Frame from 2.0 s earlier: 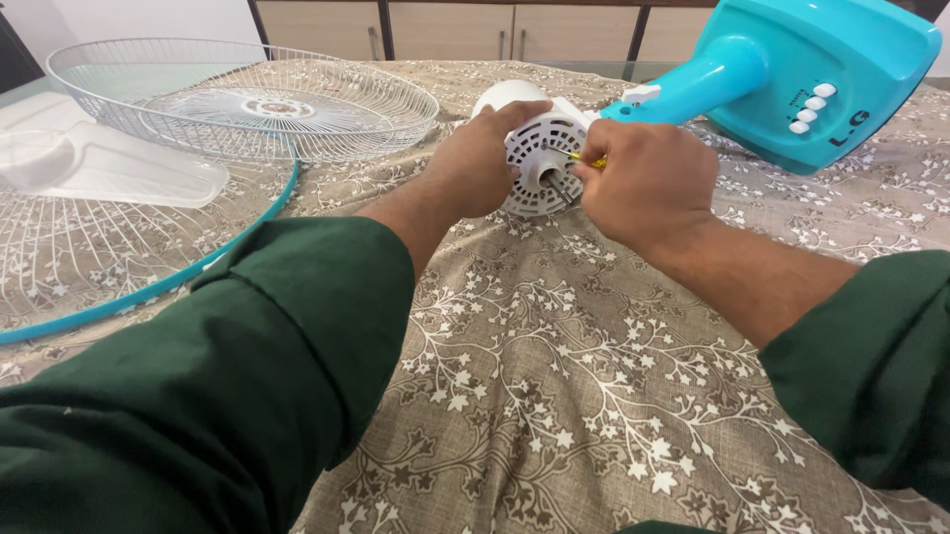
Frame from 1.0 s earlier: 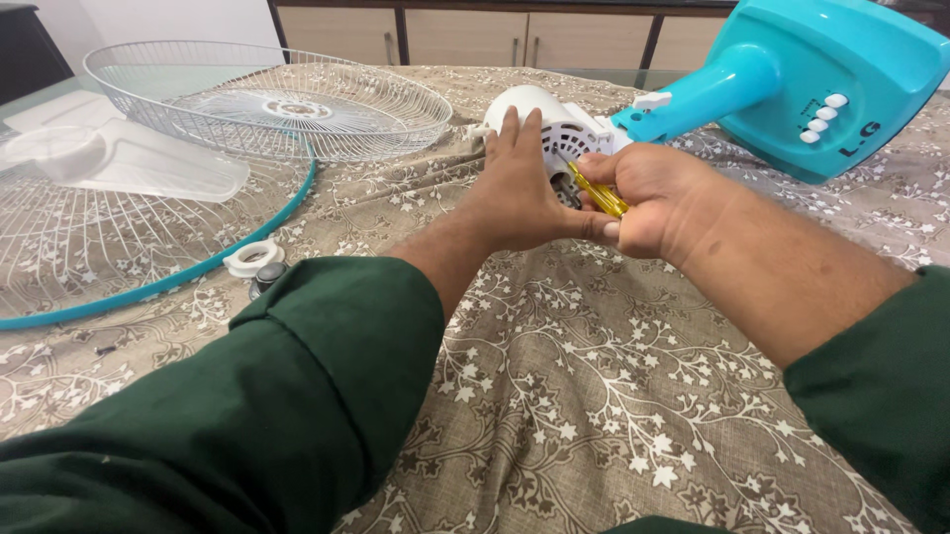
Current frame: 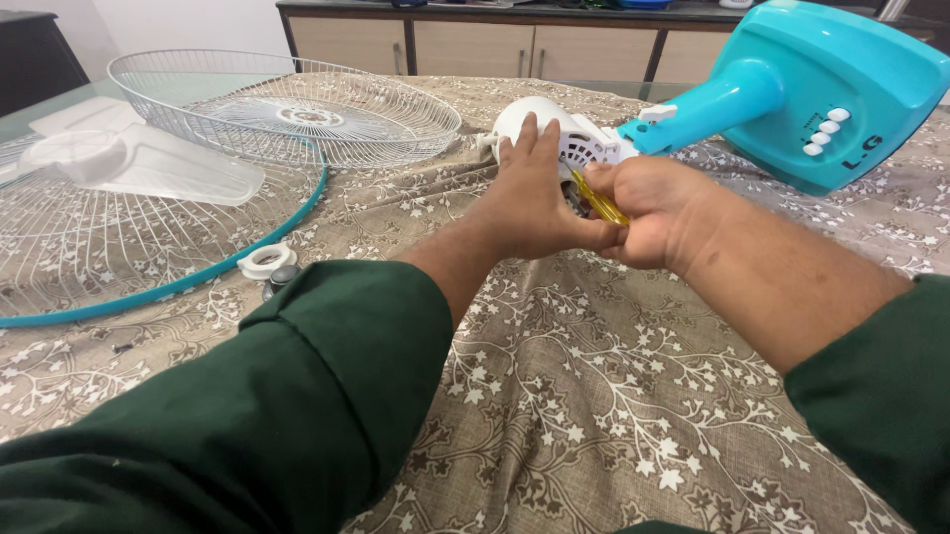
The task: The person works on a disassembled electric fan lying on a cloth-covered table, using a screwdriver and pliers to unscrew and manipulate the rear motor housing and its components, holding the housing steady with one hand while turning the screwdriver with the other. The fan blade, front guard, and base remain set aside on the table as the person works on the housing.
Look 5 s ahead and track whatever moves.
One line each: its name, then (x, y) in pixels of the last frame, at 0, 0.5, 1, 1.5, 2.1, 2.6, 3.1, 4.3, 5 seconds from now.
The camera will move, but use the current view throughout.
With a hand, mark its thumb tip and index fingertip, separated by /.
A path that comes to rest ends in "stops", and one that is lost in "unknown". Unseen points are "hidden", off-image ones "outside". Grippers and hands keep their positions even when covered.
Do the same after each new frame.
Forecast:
yellow-handled screwdriver: (594, 196) (595, 198) (597, 198) (604, 193) (591, 183) (584, 191) (580, 196) (591, 177) (605, 172)
left hand: (617, 244)/(544, 122) (618, 238)/(539, 126) (602, 228)/(542, 120) (607, 222)/(540, 123) (617, 180)/(576, 236) (587, 172)/(595, 199) (567, 182)/(600, 183) (570, 180)/(586, 198) (579, 196)/(584, 219)
right hand: (592, 166)/(570, 175) (596, 187)/(579, 201) (602, 196)/(595, 203) (611, 185)/(602, 186) (595, 171)/(573, 183) (587, 165)/(594, 203) (584, 210)/(600, 215) (598, 170)/(582, 180) (613, 187)/(616, 174)

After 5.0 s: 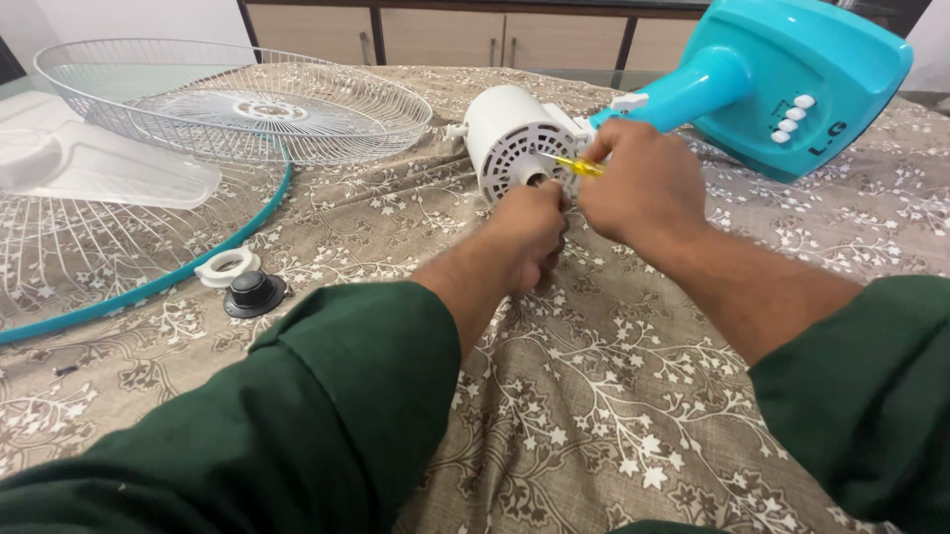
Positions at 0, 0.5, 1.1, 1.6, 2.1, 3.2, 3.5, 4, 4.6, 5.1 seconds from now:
yellow-handled screwdriver: (585, 168) (572, 165) (565, 172) (561, 167) (571, 182) (565, 178) (562, 162) (562, 169) (563, 169) (559, 205)
left hand: (559, 192)/(565, 216) (560, 183)/(568, 211) (560, 187)/(563, 218) (564, 145)/(551, 173) (533, 154)/(531, 178) (546, 175)/(541, 204) (548, 173)/(544, 209) (544, 178)/(544, 210) (552, 176)/(515, 201) (540, 162)/(536, 177)
right hand: (594, 183)/(596, 170) (579, 157)/(594, 165) (569, 183)/(565, 181) (552, 175)/(569, 152) (572, 171)/(565, 186) (565, 158)/(561, 192) (558, 175)/(578, 166) (571, 148)/(590, 143) (557, 181)/(588, 132) (552, 186)/(547, 206)

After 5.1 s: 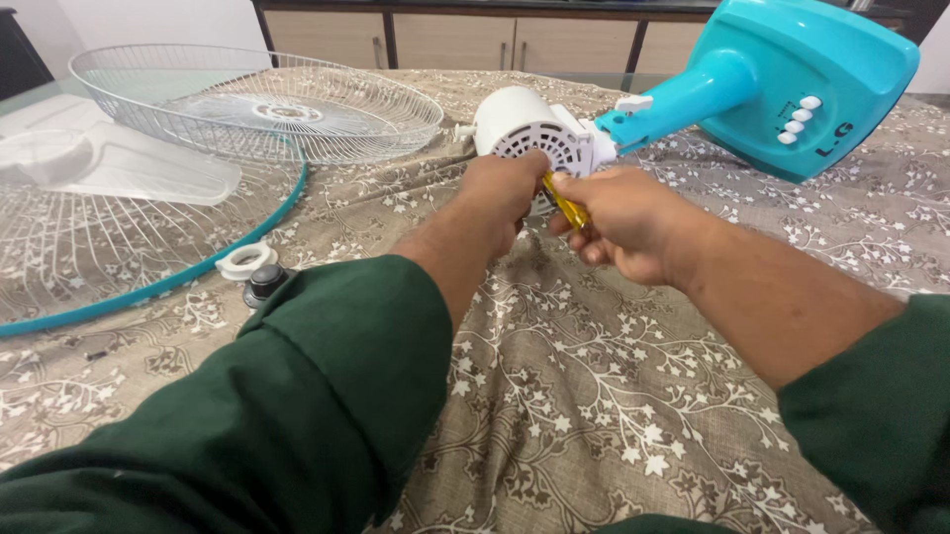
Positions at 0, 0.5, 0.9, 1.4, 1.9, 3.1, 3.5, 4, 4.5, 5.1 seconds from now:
yellow-handled screwdriver: (563, 199) (520, 242) (518, 244) (521, 242) (523, 235) (521, 220) (520, 226) (522, 212) (524, 218) (525, 222)
left hand: (545, 158)/(541, 173) (520, 200)/(519, 224) (515, 202)/(529, 215) (516, 201)/(527, 211) (532, 201)/(515, 225) (509, 206)/(531, 211) (521, 193)/(521, 219) (509, 201)/(523, 215) (509, 196)/(525, 215) (517, 205)/(530, 219)
right hand: (556, 180)/(551, 200) (540, 214)/(533, 256) (523, 241)/(517, 262) (524, 240)/(512, 262) (520, 230)/(517, 251) (542, 227)/(525, 226) (536, 217)/(522, 229) (543, 210)/(522, 223) (542, 207)/(518, 230) (547, 211)/(529, 231)

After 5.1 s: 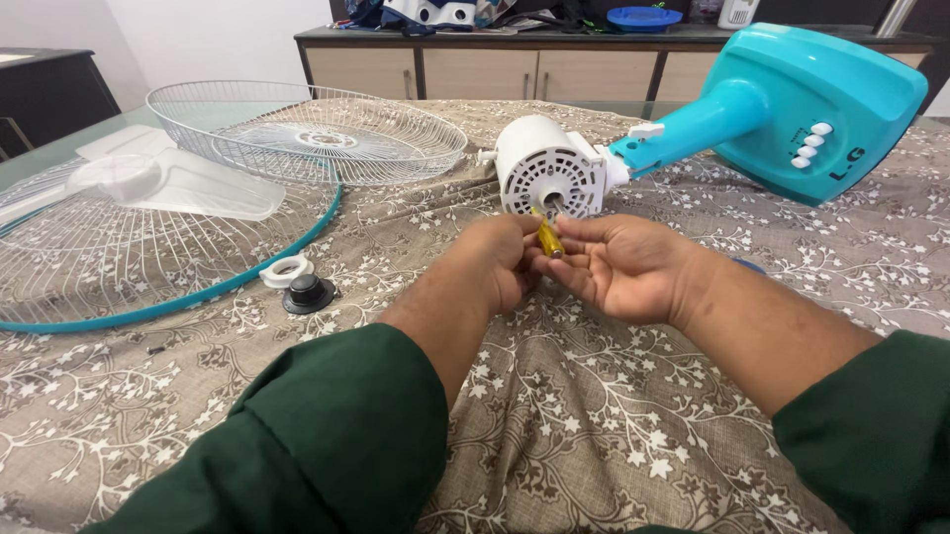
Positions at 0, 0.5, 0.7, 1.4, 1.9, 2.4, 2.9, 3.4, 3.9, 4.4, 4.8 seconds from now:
yellow-handled screwdriver: (545, 233) (548, 238) (545, 227) (539, 234) (545, 230) (543, 236) (546, 229) (545, 231) (538, 228) (647, 187) (654, 196)
left hand: (538, 217)/(550, 230) (534, 221)/(550, 231) (544, 218)/(558, 223) (529, 213)/(542, 230) (543, 211)/(548, 233) (536, 212)/(542, 235) (537, 206)/(542, 231) (533, 207)/(545, 229) (524, 211)/(541, 225) (517, 196)/(522, 202) (533, 182)/(540, 189)
right hand: (566, 222)/(548, 240) (570, 222)/(555, 243) (564, 234)/(550, 242) (550, 237)/(535, 247) (547, 230)/(539, 247) (555, 234)/(540, 244) (559, 225)/(547, 238) (556, 225)/(539, 240) (546, 229)/(533, 239) (626, 205)/(626, 206) (629, 226)/(636, 223)

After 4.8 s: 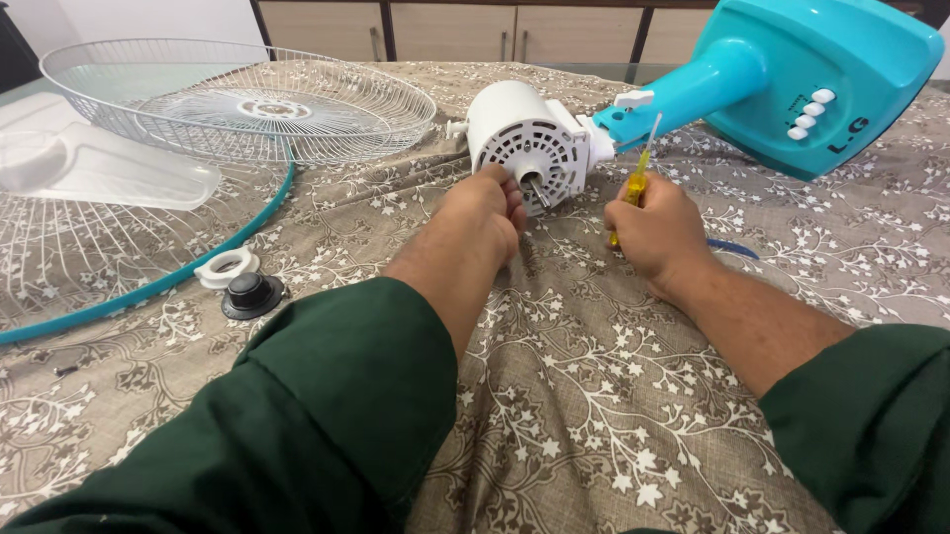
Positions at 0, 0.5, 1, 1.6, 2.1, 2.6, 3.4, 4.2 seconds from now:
yellow-handled screwdriver: (637, 181) (630, 184) (624, 183) (624, 184) (623, 185) (553, 212) (361, 294) (508, 222)
left hand: (504, 166)/(511, 173) (502, 163)/(509, 170) (483, 151)/(495, 162) (486, 158)/(500, 171) (504, 171)/(500, 179) (385, 202)/(374, 221) (248, 316)/(231, 314) (343, 258)/(333, 250)
right hand: (610, 214)/(617, 211) (605, 216)/(615, 212) (604, 214)/(616, 211) (606, 216)/(615, 210) (604, 217)/(611, 212) (551, 233)/(562, 231) (365, 323)/(373, 304) (511, 212)/(492, 223)

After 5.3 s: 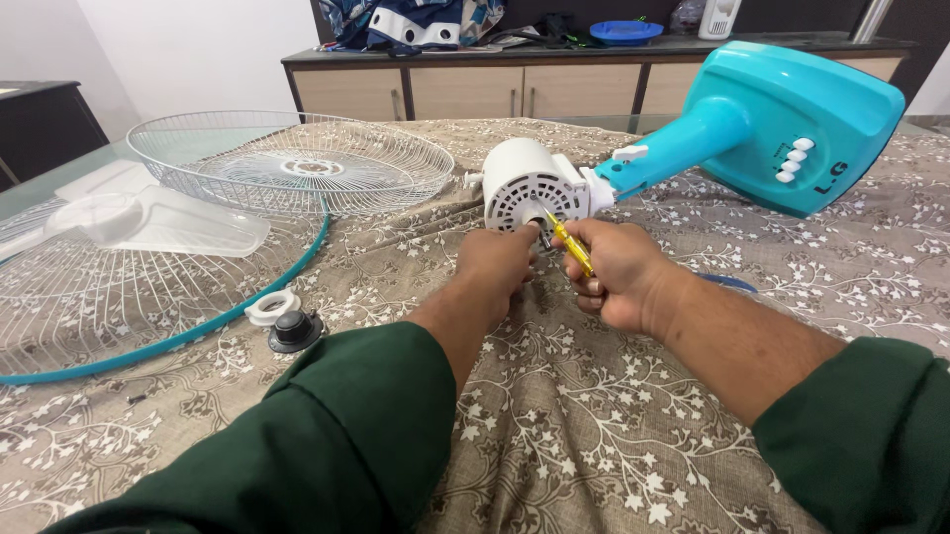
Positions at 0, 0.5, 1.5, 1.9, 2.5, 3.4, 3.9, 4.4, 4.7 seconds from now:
yellow-handled screwdriver: (568, 242) (564, 240) (559, 235) (559, 236) (559, 234) (551, 251) (534, 239) (544, 244) (543, 242)
left hand: (536, 228)/(530, 248) (533, 231)/(525, 265) (529, 237)/(529, 248) (530, 237)/(530, 248) (531, 238)/(531, 248) (558, 214)/(537, 241) (554, 246)/(520, 235) (539, 223)/(539, 248) (533, 215)/(536, 236)
right hand: (571, 229)/(561, 246) (568, 227)/(559, 246) (564, 225)/(554, 241) (564, 226)/(552, 242) (564, 224)/(553, 241) (548, 225)/(534, 241) (544, 224)/(540, 249) (556, 228)/(552, 274) (556, 226)/(531, 277)

